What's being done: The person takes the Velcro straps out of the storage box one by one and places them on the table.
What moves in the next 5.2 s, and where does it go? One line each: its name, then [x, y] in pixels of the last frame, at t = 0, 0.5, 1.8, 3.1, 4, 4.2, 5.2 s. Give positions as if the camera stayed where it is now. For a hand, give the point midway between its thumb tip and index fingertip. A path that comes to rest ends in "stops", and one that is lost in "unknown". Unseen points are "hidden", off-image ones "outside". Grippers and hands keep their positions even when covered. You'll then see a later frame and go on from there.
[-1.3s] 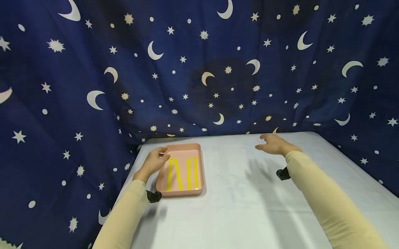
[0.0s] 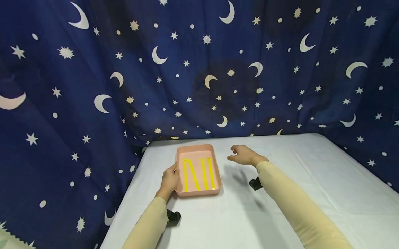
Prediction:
yellow Velcro strap: [194, 174] [194, 174] [185, 171] [198, 180] [202, 173] [200, 174] [203, 168]
right hand: [235, 154] [217, 162] [206, 177] [208, 179] [205, 180] [205, 180] [211, 170]

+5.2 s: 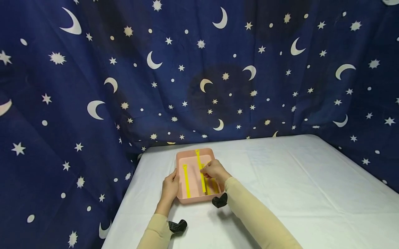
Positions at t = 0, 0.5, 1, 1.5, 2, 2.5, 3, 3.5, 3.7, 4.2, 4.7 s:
yellow Velcro strap: [201, 170] [214, 165] [219, 167] [223, 169] [226, 172] [226, 173] stops
right hand: [208, 174] [220, 168] [225, 170] [230, 173] [233, 175] [234, 177] [234, 178] [233, 178] [234, 178] [234, 178] [228, 169]

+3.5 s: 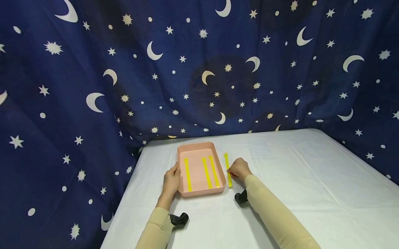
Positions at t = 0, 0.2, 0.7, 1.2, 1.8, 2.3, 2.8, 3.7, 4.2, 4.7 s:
right hand: [235, 173] [235, 173] [236, 172] [229, 163] [205, 168] [195, 179] [197, 178] [197, 179] [197, 178] [199, 175]

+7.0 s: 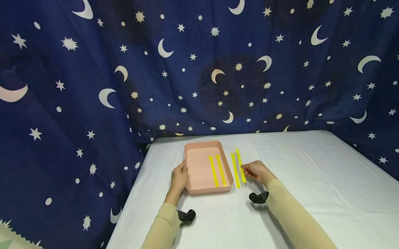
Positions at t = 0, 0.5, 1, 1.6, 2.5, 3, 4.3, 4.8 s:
right hand: [248, 169] [249, 171] [250, 173] [250, 174] [245, 170] [232, 163] [222, 172] [221, 172]

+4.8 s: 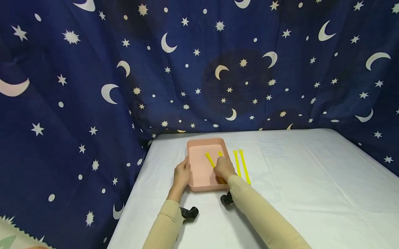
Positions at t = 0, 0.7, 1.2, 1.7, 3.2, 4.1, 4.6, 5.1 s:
yellow Velcro strap: [214, 167] [214, 165] [223, 164] [230, 163] [253, 168] stops
right hand: [224, 170] [222, 167] [228, 162] [237, 161] [258, 167] [259, 169] stops

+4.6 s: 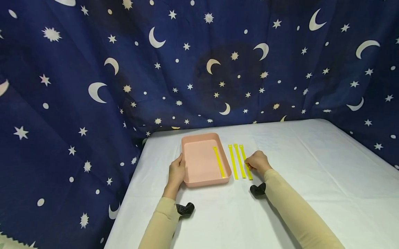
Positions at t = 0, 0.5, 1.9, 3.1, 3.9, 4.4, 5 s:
right hand: [254, 164] [253, 164] [250, 163] [226, 157] [224, 158] [222, 160] [221, 162]

